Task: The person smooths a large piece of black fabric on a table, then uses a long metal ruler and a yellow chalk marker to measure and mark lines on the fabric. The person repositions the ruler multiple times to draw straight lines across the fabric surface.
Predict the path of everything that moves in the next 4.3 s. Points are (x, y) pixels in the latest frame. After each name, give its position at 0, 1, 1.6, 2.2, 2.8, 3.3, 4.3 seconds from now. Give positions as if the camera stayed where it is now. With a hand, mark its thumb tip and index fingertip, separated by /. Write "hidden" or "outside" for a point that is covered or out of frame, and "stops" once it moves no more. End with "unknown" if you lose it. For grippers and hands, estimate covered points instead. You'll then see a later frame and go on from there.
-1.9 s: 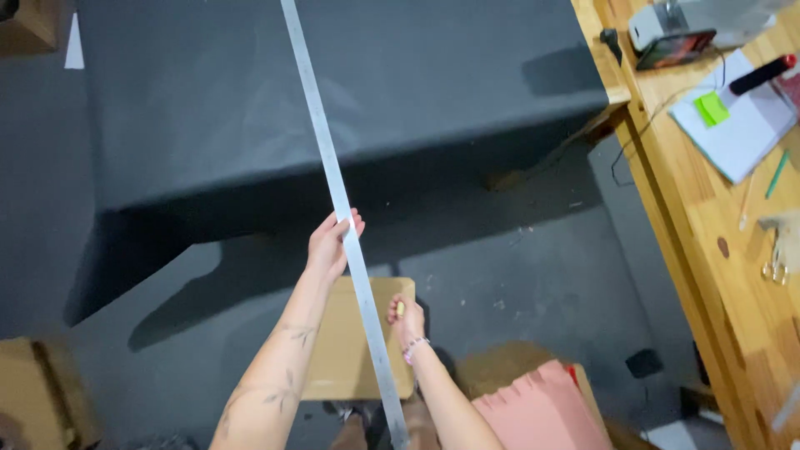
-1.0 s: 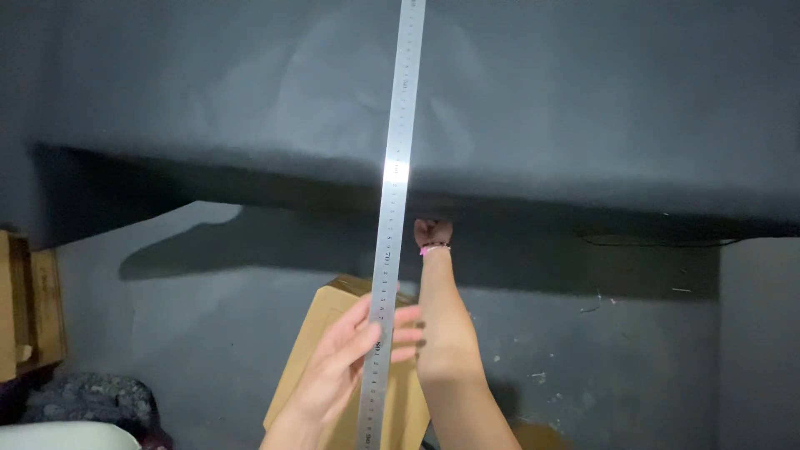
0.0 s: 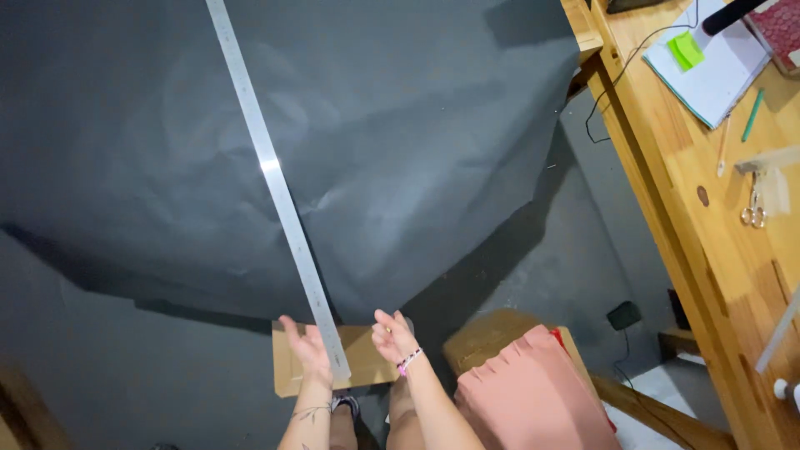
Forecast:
long metal ruler: (268, 162) (280, 193) (276, 195) (264, 155) (268, 172) (274, 184) (279, 199)
large black fabric: (312, 125) (260, 190) (246, 179) (261, 127) (259, 160) (261, 170) (257, 181)
left hand: (281, 318)/(313, 297) (331, 334)/(325, 341) (344, 357)/(331, 403) (264, 145)/(239, 120) (262, 157)/(251, 132) (271, 170)/(256, 139) (276, 192)/(257, 145)
right hand: (375, 314)/(396, 323) (346, 335)/(355, 339) (344, 331)/(349, 342) (335, 353)/(341, 335) (335, 354)/(349, 357) (339, 361)/(350, 352) (339, 365)/(345, 350)

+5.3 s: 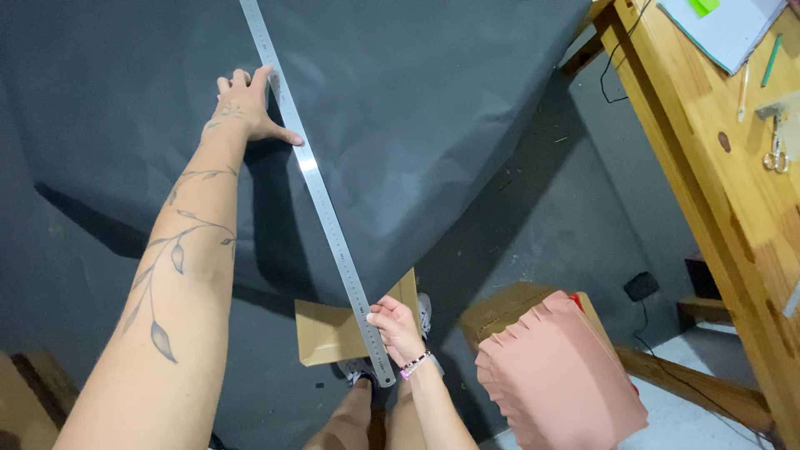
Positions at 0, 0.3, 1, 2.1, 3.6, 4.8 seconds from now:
large black fabric: (300, 98) (300, 102) (303, 110) (317, 135) stops
left hand: (302, 145)/(272, 67) (300, 150)/(273, 91) (298, 147)/(270, 81) stops

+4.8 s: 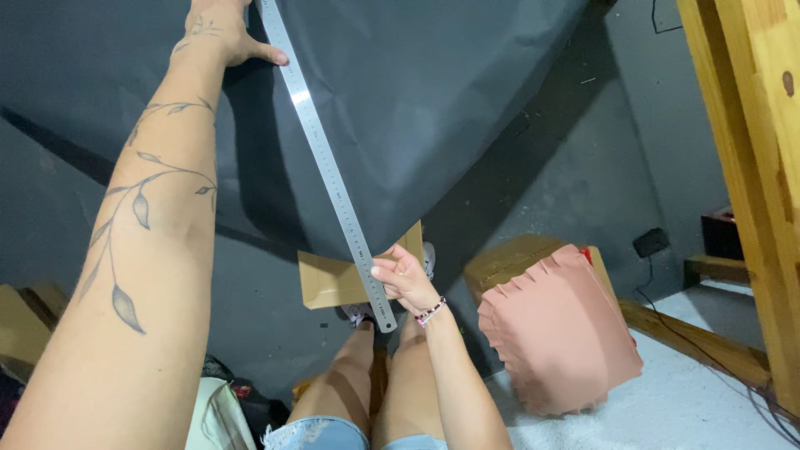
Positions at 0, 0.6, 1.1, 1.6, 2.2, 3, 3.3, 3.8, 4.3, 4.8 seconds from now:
left hand: (284, 60)/outside (288, 61)/outside (280, 33)/outside (283, 41)/outside (283, 40)/outside (282, 38)/(259, 1) stops

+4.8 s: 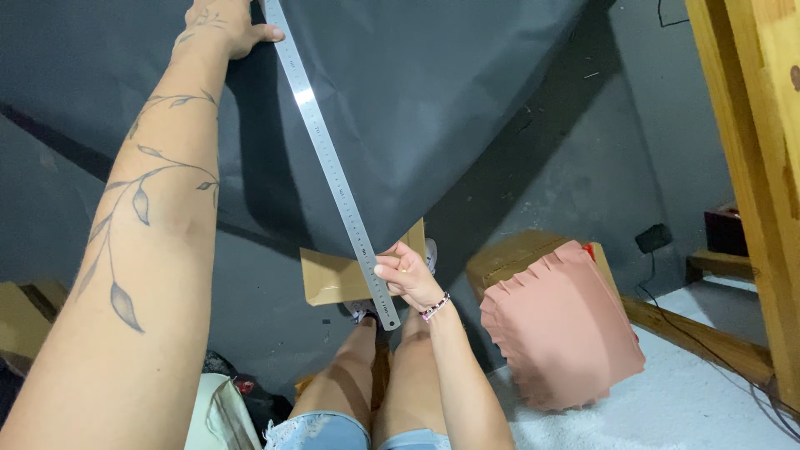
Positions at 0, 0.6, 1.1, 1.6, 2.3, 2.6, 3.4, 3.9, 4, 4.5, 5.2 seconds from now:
long metal ruler: (305, 96) (305, 97) (304, 96) (302, 74) (295, 56) (280, 45) outside outside outside outside outside
yellow chalk marker: (405, 269) (405, 270) (404, 270) (410, 225) (418, 167) (499, 96) hidden hidden hidden hidden outside
large black fabric: (321, 58) (321, 59) (327, 51) outside stops
left hand: (280, 30)/outside (279, 31)/outside (284, 37)/outside (299, 44)/outside (293, 54)/outside (272, 43)/outside (257, 46)/(265, 4) (249, 60)/(269, 7) (269, 59)/(276, 20) outside outside
right hand: (377, 269)/(378, 256) (376, 269)/(377, 256) (375, 268)/(384, 262) (390, 246)/(401, 233) (394, 164)/(390, 154) (472, 95)/(464, 89) outside outside outside outside outside

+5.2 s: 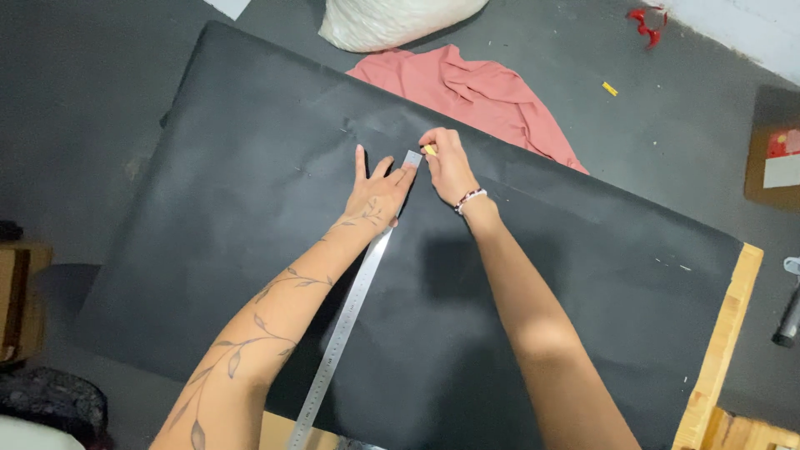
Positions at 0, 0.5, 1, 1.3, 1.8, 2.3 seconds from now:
yellow chalk marker: (429, 150) (415, 146) (418, 147) (424, 152) (431, 196) (405, 215)
left hand: (390, 226)/(410, 167) (387, 229)/(411, 170) (389, 227)/(412, 169) (388, 228)/(411, 169) (409, 232)/(409, 170) (314, 364)/(284, 356)
right hand: (432, 156)/(424, 142) (418, 152)/(412, 142) (421, 151)/(416, 135) (428, 155)/(424, 139) (448, 191)/(431, 192) (418, 210)/(406, 197)

